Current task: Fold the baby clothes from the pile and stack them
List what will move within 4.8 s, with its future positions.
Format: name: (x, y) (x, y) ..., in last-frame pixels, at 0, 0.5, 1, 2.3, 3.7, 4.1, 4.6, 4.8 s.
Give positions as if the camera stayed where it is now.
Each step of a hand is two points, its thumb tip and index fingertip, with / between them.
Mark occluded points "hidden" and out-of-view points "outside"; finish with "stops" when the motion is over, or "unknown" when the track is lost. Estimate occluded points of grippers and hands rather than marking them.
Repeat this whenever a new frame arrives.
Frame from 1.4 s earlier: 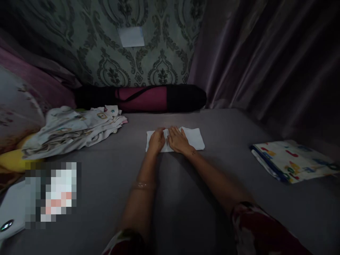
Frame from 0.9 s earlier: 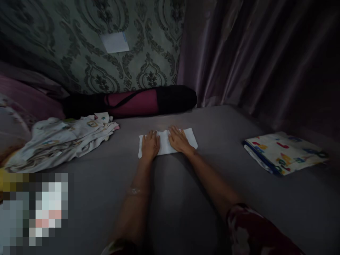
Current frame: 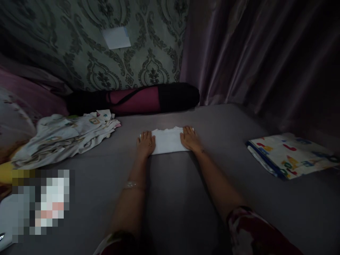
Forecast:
plain white baby garment: (167, 140) (168, 141) (169, 140) (173, 161) (172, 158) stops
left hand: (154, 137)/(152, 132) (148, 137)/(150, 133) (147, 137)/(144, 135) (139, 177)/(148, 171) (163, 158)/(160, 149) (163, 157)/(159, 149) (156, 157)/(151, 149) (149, 159)/(147, 151)
right hand: (181, 134)/(184, 128) (183, 132)/(183, 129) (188, 133)/(188, 131) (208, 166)/(198, 166) (178, 156)/(177, 146) (179, 155)/(178, 145) (187, 153)/(189, 143) (189, 152)/(189, 142)

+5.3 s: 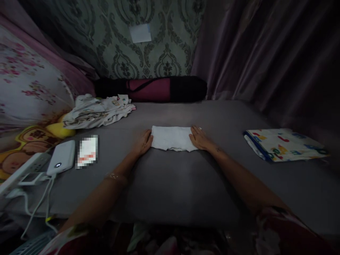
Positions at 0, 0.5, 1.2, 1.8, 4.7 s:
plain white baby garment: (175, 138) (178, 138) (179, 138) (179, 138) (305, 139)
left hand: (152, 136)/(153, 132) (151, 137)/(152, 132) (150, 136)/(151, 132) (148, 136)/(151, 131) (277, 132)/(273, 125)
right hand: (190, 135)/(192, 129) (173, 134)/(174, 128) (163, 135)/(165, 128) (156, 136)/(158, 129) (331, 136)/(321, 132)

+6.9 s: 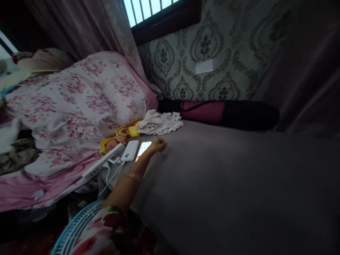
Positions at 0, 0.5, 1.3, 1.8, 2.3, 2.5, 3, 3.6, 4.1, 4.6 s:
lion-print long-sleeve baby shirt: (162, 119) (162, 119) (181, 121) (218, 157) (253, 165) (259, 178) (264, 188) (258, 182) (258, 178) (265, 179)

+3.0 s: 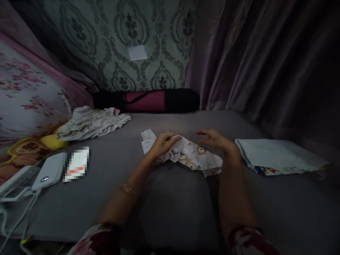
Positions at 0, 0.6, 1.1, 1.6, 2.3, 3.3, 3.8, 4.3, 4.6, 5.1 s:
lion-print long-sleeve baby shirt: (186, 153) (184, 151) (185, 147) (189, 146) (176, 145) (149, 106) (151, 101) (159, 120) (160, 120) (144, 149)
left hand: (180, 137)/(182, 139) (173, 133)/(173, 133) (170, 159)/(166, 162) (174, 141)/(171, 139) (142, 126)/(139, 125) (109, 85)/(109, 87) unknown
right hand: (198, 141)/(195, 135) (188, 140)/(187, 138) (193, 134)/(193, 131) (194, 134)/(195, 132) (187, 132)/(187, 132) (194, 80)/(191, 82) (192, 76)/(191, 79) (192, 90)/(195, 90) (194, 88)/(194, 91) (218, 101)/(213, 96)

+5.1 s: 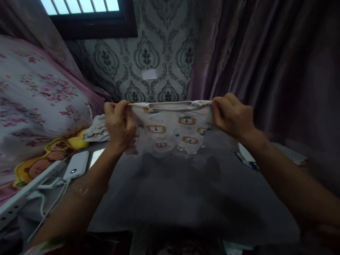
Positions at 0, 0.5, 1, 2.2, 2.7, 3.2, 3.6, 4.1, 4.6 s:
lion-print long-sleeve baby shirt: (173, 130) (171, 167) (174, 167) (172, 151) (171, 151) (171, 146) stops
left hand: (128, 108)/(131, 103) (142, 124)/(141, 128) (153, 140)/(152, 143) (161, 131)/(161, 132) (164, 131)/(162, 129) (188, 137)/(189, 134) stops
right hand: (213, 105)/(210, 104) (202, 124)/(200, 127) (189, 140)/(191, 141) (177, 131)/(178, 131) (188, 127)/(188, 127) (207, 144)/(207, 142) (224, 142)/(219, 138) (219, 139)/(221, 140) (222, 137)/(222, 135)

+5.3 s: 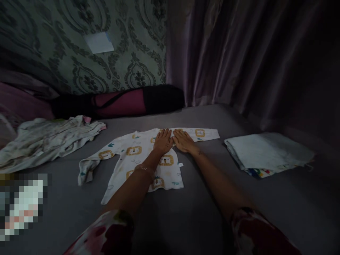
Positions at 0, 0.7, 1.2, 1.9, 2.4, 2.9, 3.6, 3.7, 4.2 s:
lion-print long-sleeve baby shirt: (144, 159) (144, 159) (144, 159) (145, 161) (149, 158) (150, 158) stops
left hand: (172, 139)/(171, 131) (173, 138)/(172, 131) (119, 144)/(118, 137) (93, 165)/(92, 162) (64, 169)/(66, 157) unknown
right hand: (173, 138)/(174, 132) (198, 131)/(199, 128) (182, 137)/(180, 132) (122, 141)/(125, 138) (119, 145)/(124, 137) (122, 140)/(124, 136) (118, 145)/(122, 136) (119, 144)/(122, 136) (122, 143)/(122, 136)

